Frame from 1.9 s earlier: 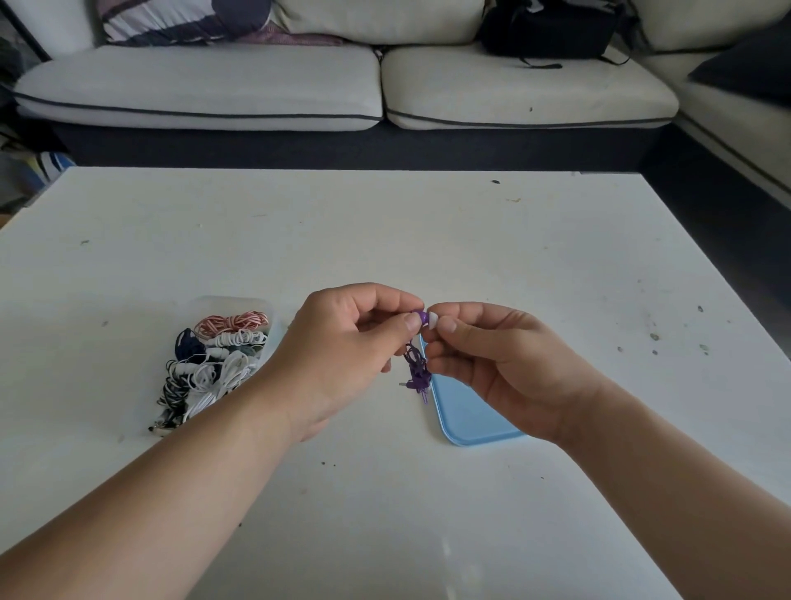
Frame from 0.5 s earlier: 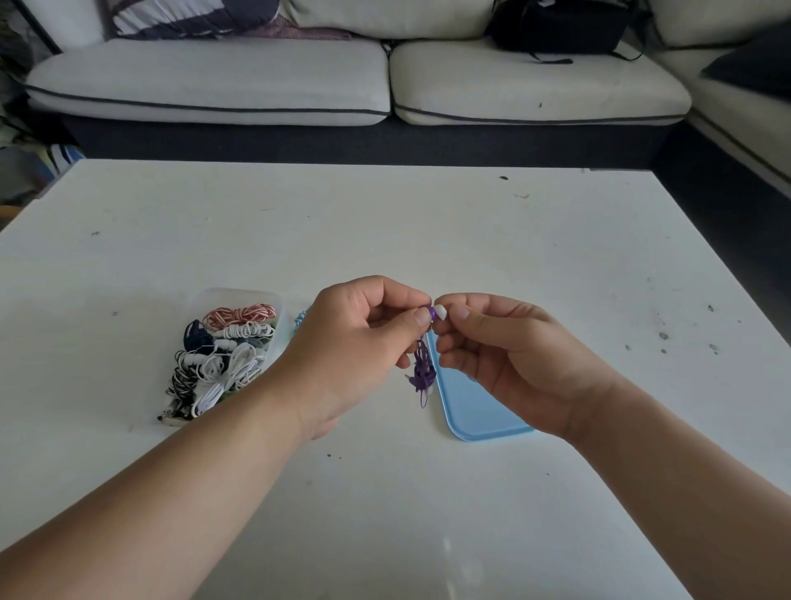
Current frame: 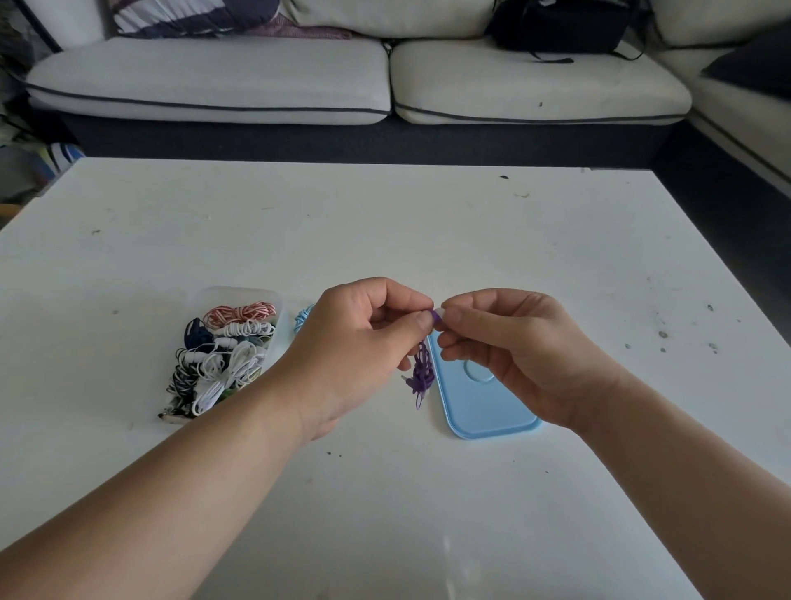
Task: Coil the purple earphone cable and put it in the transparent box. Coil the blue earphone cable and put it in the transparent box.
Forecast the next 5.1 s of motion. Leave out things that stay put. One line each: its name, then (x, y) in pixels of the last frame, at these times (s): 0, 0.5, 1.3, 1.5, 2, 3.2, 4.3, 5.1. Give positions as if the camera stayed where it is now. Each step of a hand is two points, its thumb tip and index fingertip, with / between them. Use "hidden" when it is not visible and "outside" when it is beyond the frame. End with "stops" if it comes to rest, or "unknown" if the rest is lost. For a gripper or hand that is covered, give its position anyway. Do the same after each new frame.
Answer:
purple earphones: (421, 367) (422, 363) (420, 357) (422, 353) (415, 352) (390, 385) (367, 418) (367, 418)
light blue earphones: (302, 318) (302, 318) (302, 318) (302, 318) (302, 318) (302, 318) hidden (397, 375)
left hand: (428, 318)/(431, 312) (423, 313)/(429, 306) (420, 308)/(426, 301) (421, 308)/(425, 302) (419, 305)/(421, 301) (398, 356)/(396, 355) (312, 329)/(322, 331) (414, 316)/(429, 299)
right hand: (449, 318)/(441, 322) (456, 311)/(438, 313) (446, 313)/(437, 322) (446, 313)/(434, 321) (432, 317)/(418, 326) (429, 351)/(430, 367) (398, 356)/(395, 368) (436, 320)/(425, 313)

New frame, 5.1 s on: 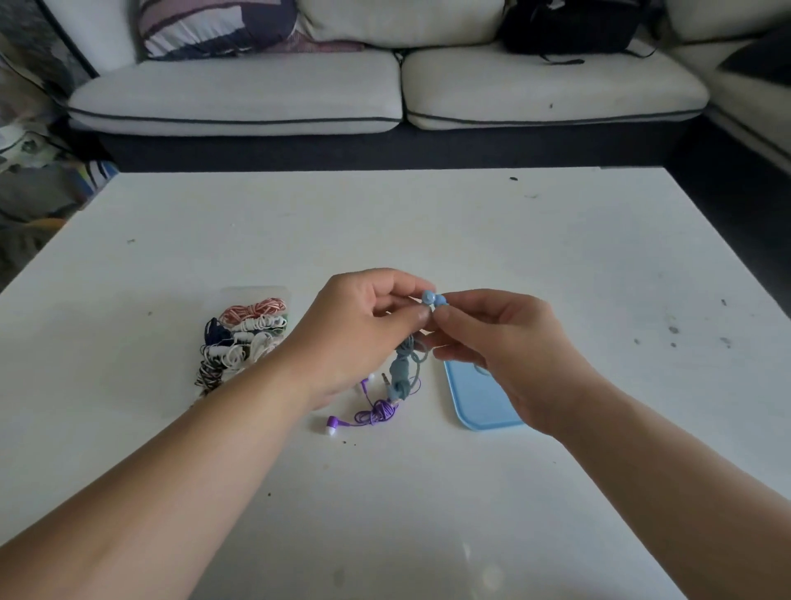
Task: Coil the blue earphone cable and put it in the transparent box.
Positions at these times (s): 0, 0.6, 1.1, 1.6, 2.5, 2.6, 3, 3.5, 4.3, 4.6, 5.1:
light blue earphones: (404, 362) (414, 364) (422, 343) (438, 345) (452, 360) (447, 361) (428, 345) (406, 348) (401, 328) stops
left hand: (421, 311)/(434, 294) (448, 305)/(438, 300) (429, 291)/(429, 270) (437, 292)/(443, 282) (451, 318)/(455, 313) (448, 319)/(452, 314) (425, 292)/(429, 283) (410, 286)/(419, 278) (409, 278)/(417, 271) stops
right hand: (441, 314)/(432, 307) (455, 311)/(455, 304) (453, 321)/(450, 313) (447, 319)/(448, 314) (516, 322)/(509, 325) (515, 322)/(505, 326) (476, 286)/(478, 277) (449, 301)/(430, 291) (439, 292)/(420, 287) stops

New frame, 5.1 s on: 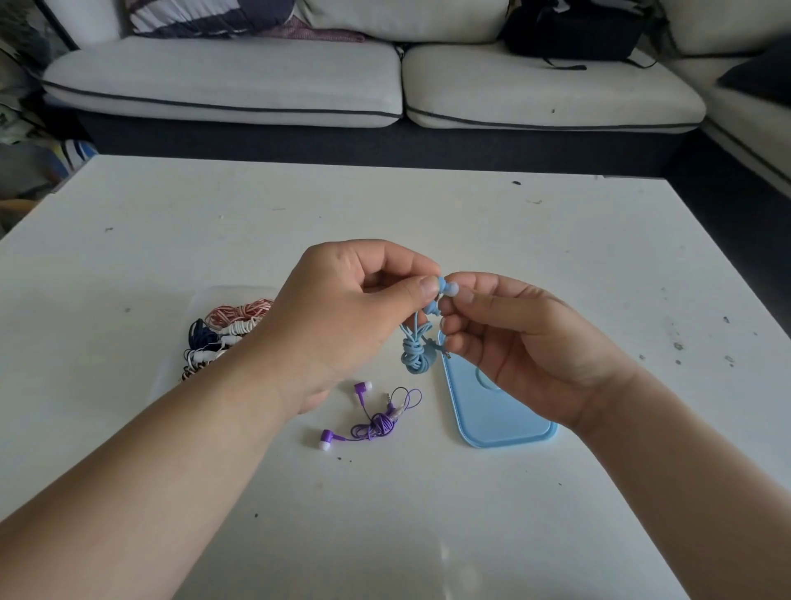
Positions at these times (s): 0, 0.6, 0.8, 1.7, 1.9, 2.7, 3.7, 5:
light blue earphones: (419, 346) (415, 350) (427, 349) (422, 352) (421, 353) (411, 343) (420, 353) (374, 400)
left hand: (424, 287)/(434, 278) (428, 297)/(437, 288) (424, 298)/(435, 278) (424, 317)/(433, 284) (419, 313)/(427, 280) (409, 298)/(409, 261) (420, 310)/(423, 282) (375, 371)/(385, 352)
right hand: (456, 299)/(435, 296) (457, 307)/(437, 302) (461, 303)/(441, 302) (493, 332)/(492, 320) (506, 333)/(496, 331) (443, 312)/(435, 296) (454, 324)/(437, 314) (453, 310)/(450, 319)

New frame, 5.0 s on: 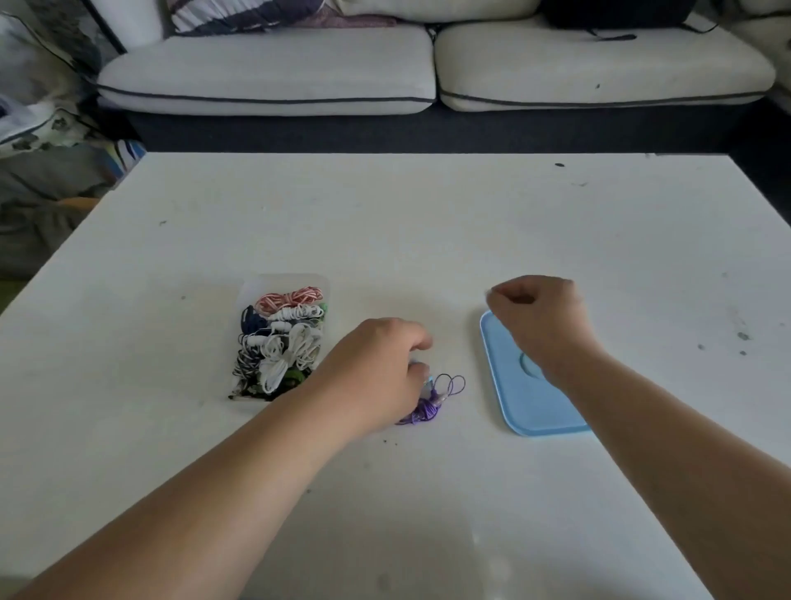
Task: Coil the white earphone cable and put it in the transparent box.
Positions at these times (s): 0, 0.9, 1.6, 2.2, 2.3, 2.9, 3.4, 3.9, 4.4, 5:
white earphones: (292, 354) (265, 300) (269, 300) (378, 392) (346, 405) stops
white earphones: (263, 344) (263, 344) (263, 344) (263, 344) (262, 340) (255, 320) (242, 326) (292, 330) (322, 359) (354, 389)
left hand: (419, 357)/(428, 339) (264, 301)/(267, 320) (284, 291)/(293, 302) (365, 369)/(380, 355) (320, 336)/(337, 332) (255, 323)/(274, 311) (255, 295)/(272, 304) (303, 300)/(324, 297) (373, 355)/(370, 339) (281, 326)/(288, 315)
right hand: (496, 297)/(493, 306) (372, 330)/(368, 339) (378, 304)/(380, 306) (398, 313)/(393, 319) (384, 308)/(381, 314) (356, 312)/(349, 319) (341, 309)/(339, 308) (367, 296)/(367, 291) (374, 323)/(378, 313) (366, 297)/(359, 294)

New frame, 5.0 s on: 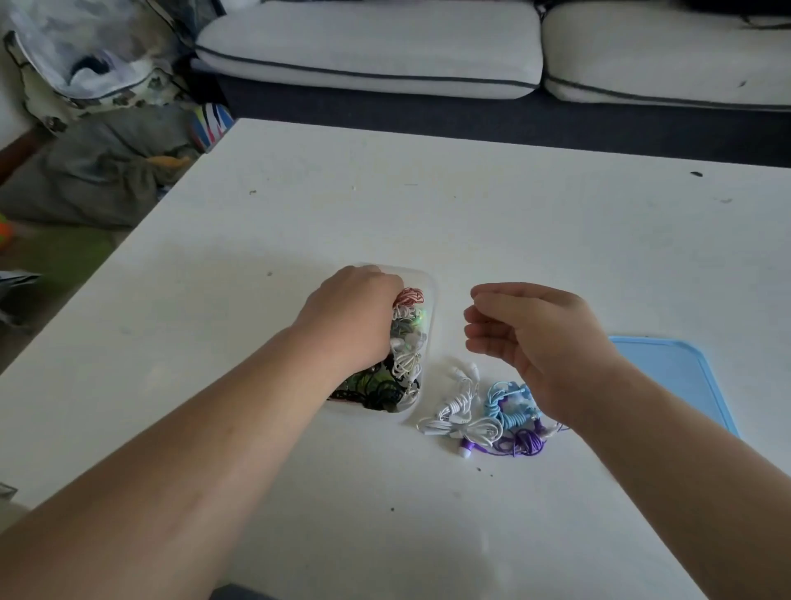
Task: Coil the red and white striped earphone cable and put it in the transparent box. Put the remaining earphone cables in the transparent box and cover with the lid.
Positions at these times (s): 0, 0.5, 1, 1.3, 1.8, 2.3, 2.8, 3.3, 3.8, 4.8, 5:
white earphones: (405, 313) (392, 263) (379, 255) (386, 248) (421, 254) (473, 321) hidden hidden hidden hidden hidden
red and white striped earphones: (409, 297) (387, 302) (386, 328) (415, 333) (433, 357) (482, 351) (444, 361) stops
navy blue earphones: hidden hidden hidden hidden hidden hidden hidden hidden (344, 307) (336, 374) (336, 374)
tangled black and grey-blue earphones: hidden hidden hidden hidden hidden hidden hidden (382, 331) (382, 331) (394, 319) (378, 308)
yellow-green earphones: (418, 318) (418, 318) (418, 318) (418, 318) (418, 318) (418, 318) (418, 318) (418, 318) (418, 318) (410, 291) (419, 312)
left hand: (376, 322)/(384, 311) (376, 279)/(389, 288) (372, 260)/(406, 272) (386, 256)/(430, 262) (416, 265)/(454, 274) (470, 318)/(473, 330) (401, 302)/(414, 294) (321, 318)/(381, 297) (351, 304)/(359, 293) (388, 306)/(403, 276) (372, 281)/(400, 269)
right hand: (483, 306)/(474, 302) (486, 327)/(475, 317) (440, 347)/(422, 342) (437, 337)/(413, 333) (467, 311)/(450, 327) (519, 338)/(513, 327) (479, 317)/(471, 304) (442, 328)/(428, 319) (466, 344)/(432, 324) (445, 322)/(427, 319) (441, 329)/(422, 303)

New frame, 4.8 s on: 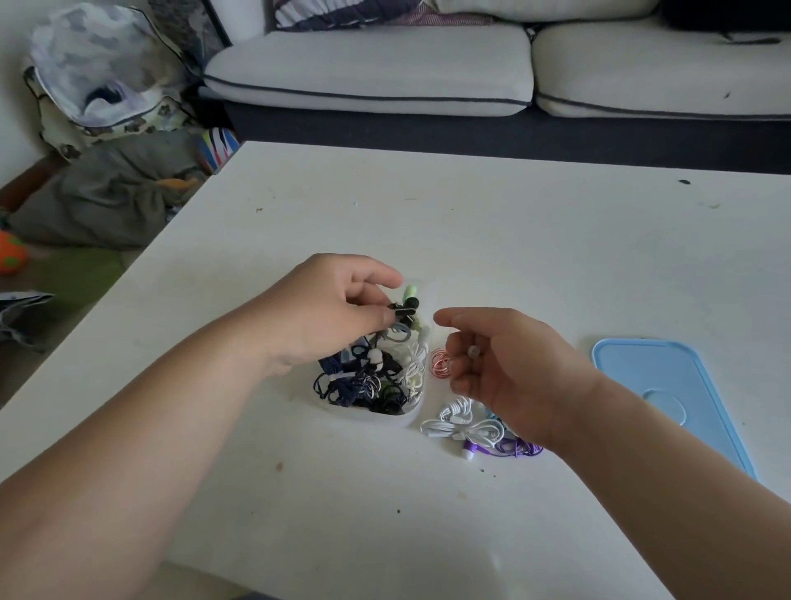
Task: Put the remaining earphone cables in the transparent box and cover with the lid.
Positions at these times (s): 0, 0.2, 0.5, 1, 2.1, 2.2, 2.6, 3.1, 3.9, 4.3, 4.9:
tangled black and grey-blue earphones: (395, 324) (380, 314) (385, 317) (399, 322) (475, 373) (485, 361) (504, 346) (498, 360) (463, 383) (462, 384) hidden
yellow-green earphones: (410, 297) (419, 316) (423, 298) (444, 283) (516, 329) (514, 337) hidden hidden (507, 336) stops
black and white striped earphones: (348, 363) (348, 363) (348, 363) (348, 363) (348, 363) (348, 363) (348, 363) (348, 363) (371, 395) (374, 363) (361, 330)
left hand: (390, 312)/(404, 284) (374, 289)/(400, 277) (385, 266)/(412, 274) (399, 258)/(428, 261) (478, 325)/(499, 319) (489, 313)/(507, 318) (494, 305)/(494, 326) (439, 339)/(445, 317) (367, 377)/(367, 368) (374, 357)/(370, 366) (403, 291)/(387, 344)
right hand: (445, 326)/(428, 324) (441, 333)/(423, 309) (416, 334)/(405, 316) (452, 305)/(454, 321) (520, 326)/(509, 354) (518, 329)/(509, 359) (486, 346)/(498, 351) (504, 335)/(519, 351) (452, 358)/(481, 383) (461, 341)/(455, 339) (412, 382)/(383, 361)

